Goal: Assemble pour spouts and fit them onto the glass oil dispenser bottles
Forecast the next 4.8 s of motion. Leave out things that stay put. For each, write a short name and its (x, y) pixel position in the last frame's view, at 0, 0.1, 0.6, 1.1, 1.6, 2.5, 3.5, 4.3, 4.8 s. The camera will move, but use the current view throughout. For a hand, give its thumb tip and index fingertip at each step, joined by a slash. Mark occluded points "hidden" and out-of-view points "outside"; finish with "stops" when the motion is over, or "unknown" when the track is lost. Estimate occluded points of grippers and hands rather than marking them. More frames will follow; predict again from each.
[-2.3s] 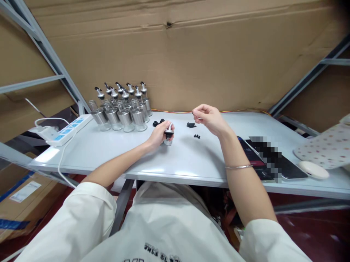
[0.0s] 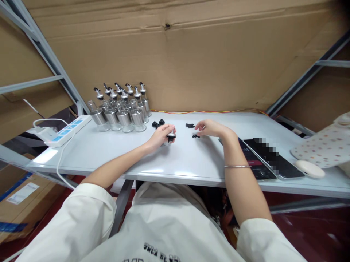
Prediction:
silver pour spout: (172, 134) (173, 135) (175, 138) (181, 125) (179, 132) (169, 119) (180, 114) (176, 124) (175, 146)
black rubber stopper: (171, 138) (172, 140) (172, 143) (175, 126) (174, 131) (165, 119) (161, 113) (157, 127) hidden
left hand: (177, 124)/(174, 132) (178, 126)/(175, 133) (182, 132)/(172, 132) (175, 131)/(173, 126) (174, 134)/(175, 132) (166, 112)/(162, 125) (159, 115)/(163, 112) (152, 126)/(155, 128) (165, 129)/(164, 130)
right hand: (197, 135)/(195, 132) (192, 129)/(192, 128) (173, 134)/(180, 140) (182, 124)/(184, 124) (178, 132)/(181, 139) (171, 122)/(173, 126) (180, 109)/(187, 122) (177, 125)/(178, 128) (178, 148)/(176, 142)

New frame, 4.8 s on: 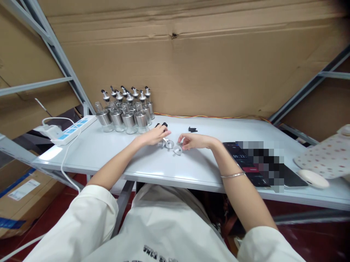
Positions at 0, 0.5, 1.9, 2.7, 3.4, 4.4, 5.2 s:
glass oil bottle with steel sleeve: hidden hidden (144, 111) (150, 104) (140, 123) stops
glass oil bottle with steel sleeve: hidden hidden (126, 109) (126, 101) (126, 127) (129, 122) (129, 122)
glass oil bottle with steel sleeve: (111, 113) (111, 113) (111, 113) (111, 113) (111, 113) (109, 112) (79, 105)
silver pour spout: hidden hidden (143, 98) (148, 92) (139, 103) stops
black flip cap lever: hidden hidden hidden (146, 86) (138, 95) (138, 98) (139, 99)
left hand: (169, 132)/(167, 133) (169, 158)/(176, 144) (127, 98)/(126, 94) (122, 77)/(120, 73) (115, 101)/(114, 101) (112, 88)/(107, 90) (50, 66)/(50, 65)
right hand: (181, 151)/(179, 145) (179, 155)/(178, 145) (158, 107)/(160, 105) (145, 96)/(147, 91) (136, 105)/(138, 101) (138, 112)/(139, 102) (139, 112)/(140, 103)

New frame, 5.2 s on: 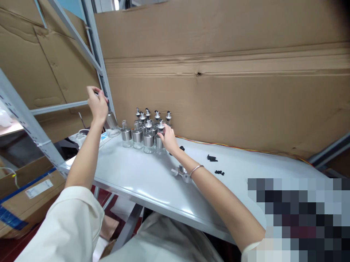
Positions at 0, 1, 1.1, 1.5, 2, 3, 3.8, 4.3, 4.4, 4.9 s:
glass oil bottle with steel sleeve: (112, 122) (126, 134) stops
glass oil bottle with steel sleeve: (139, 124) (138, 126) (138, 126) (132, 110) (138, 136) stops
left hand: (100, 91)/(100, 91) (144, 114)/(142, 114) (144, 113)/(143, 114) (116, 77)/(120, 76) (134, 115)/(134, 117) (145, 137)/(127, 116) (184, 190)/(191, 161) (182, 189)/(190, 165) (182, 176)/(186, 155) (165, 131)/(161, 118)
right hand: (159, 133)/(161, 124) (159, 133)/(162, 125) (159, 133)/(162, 125) (159, 133)/(161, 124) (159, 133)/(161, 124) (158, 141)/(171, 127) (190, 168)/(189, 167) (187, 166)/(186, 164) (189, 163)/(187, 162) (193, 155)/(190, 154)

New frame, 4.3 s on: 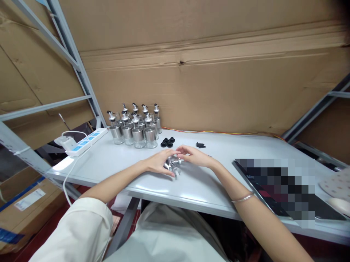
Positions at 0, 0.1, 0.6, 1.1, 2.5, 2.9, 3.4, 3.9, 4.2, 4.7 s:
glass oil bottle with steel sleeve: (150, 135) (150, 135) (152, 135) (174, 135) (204, 172) (205, 178) (205, 176) (205, 173) (207, 174) (154, 135)
silver pour spout: (148, 119) (148, 119) (150, 119) (172, 111) (206, 152) (207, 155) (205, 149) (224, 143) (242, 146) (233, 149)
black flip cap lever: (148, 114) (148, 114) (149, 114) (172, 99) (212, 145) (218, 149) (211, 140) (238, 132) (259, 135) (247, 139)
left hand: (174, 178)/(180, 154) (173, 166)/(175, 145) (153, 125)/(148, 112) (179, 122)/(166, 104) (207, 155)/(209, 145) (208, 156)/(211, 145) (206, 152)/(208, 145) (213, 160)/(212, 153) (211, 158)/(211, 151) (158, 117)/(157, 119)
right hand: (177, 155)/(176, 154) (178, 152)/(177, 152) (182, 144)/(179, 144) (205, 134)/(200, 127) (211, 148)/(198, 148) (214, 151)/(201, 149) (208, 143)/(198, 145) (232, 135)/(218, 137) (251, 139)/(235, 140) (241, 143)/(228, 143)

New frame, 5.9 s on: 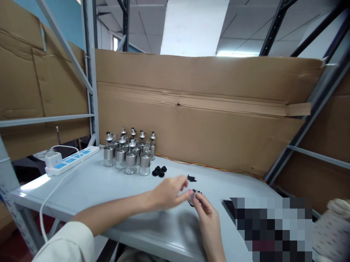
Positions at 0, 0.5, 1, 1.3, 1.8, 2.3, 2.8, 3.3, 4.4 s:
silver pour spout: (194, 197) (195, 203) (188, 207) (189, 211) (184, 217) (187, 216) (186, 217) (187, 218) (190, 221)
black flip cap lever: (197, 192) (191, 193) (185, 195) (188, 198) (187, 206) (189, 208) (191, 207) hidden (196, 175)
left hand: (189, 190)/(185, 187) (198, 214)/(193, 215) (191, 201)/(191, 211) (193, 203)/(193, 220) (195, 247)/(185, 232) (197, 244)/(189, 233) (194, 230)/(188, 236) (196, 234)/(185, 238) (199, 236)/(199, 240)
right hand: (192, 198)/(191, 196) (189, 203)/(190, 198) (191, 210)/(183, 201) (192, 207)/(187, 205) (187, 208)/(178, 199) (190, 204)/(179, 206) (187, 208)/(182, 201) (192, 206)/(186, 213) (199, 172)/(196, 177)

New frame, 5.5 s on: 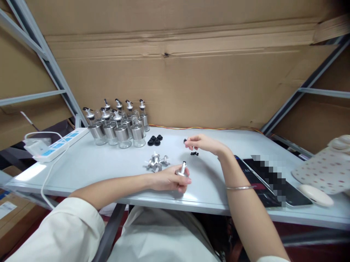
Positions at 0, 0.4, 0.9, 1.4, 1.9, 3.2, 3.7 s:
small black nozzle tip: (184, 162) (182, 162) (181, 162) (182, 163) (183, 162) (189, 129) (193, 138)
left hand: (192, 182)/(187, 175) (192, 179)/(187, 178) (193, 176)/(188, 177) (192, 177)/(189, 178) (190, 167)/(192, 177) (187, 165)/(184, 174) (187, 171)/(184, 181)
right hand: (185, 145)/(187, 150) (183, 165)/(183, 166) (178, 163)/(187, 163) (176, 163)/(185, 167) (177, 162)/(190, 164) (188, 128)/(192, 130) (194, 138)/(193, 141)

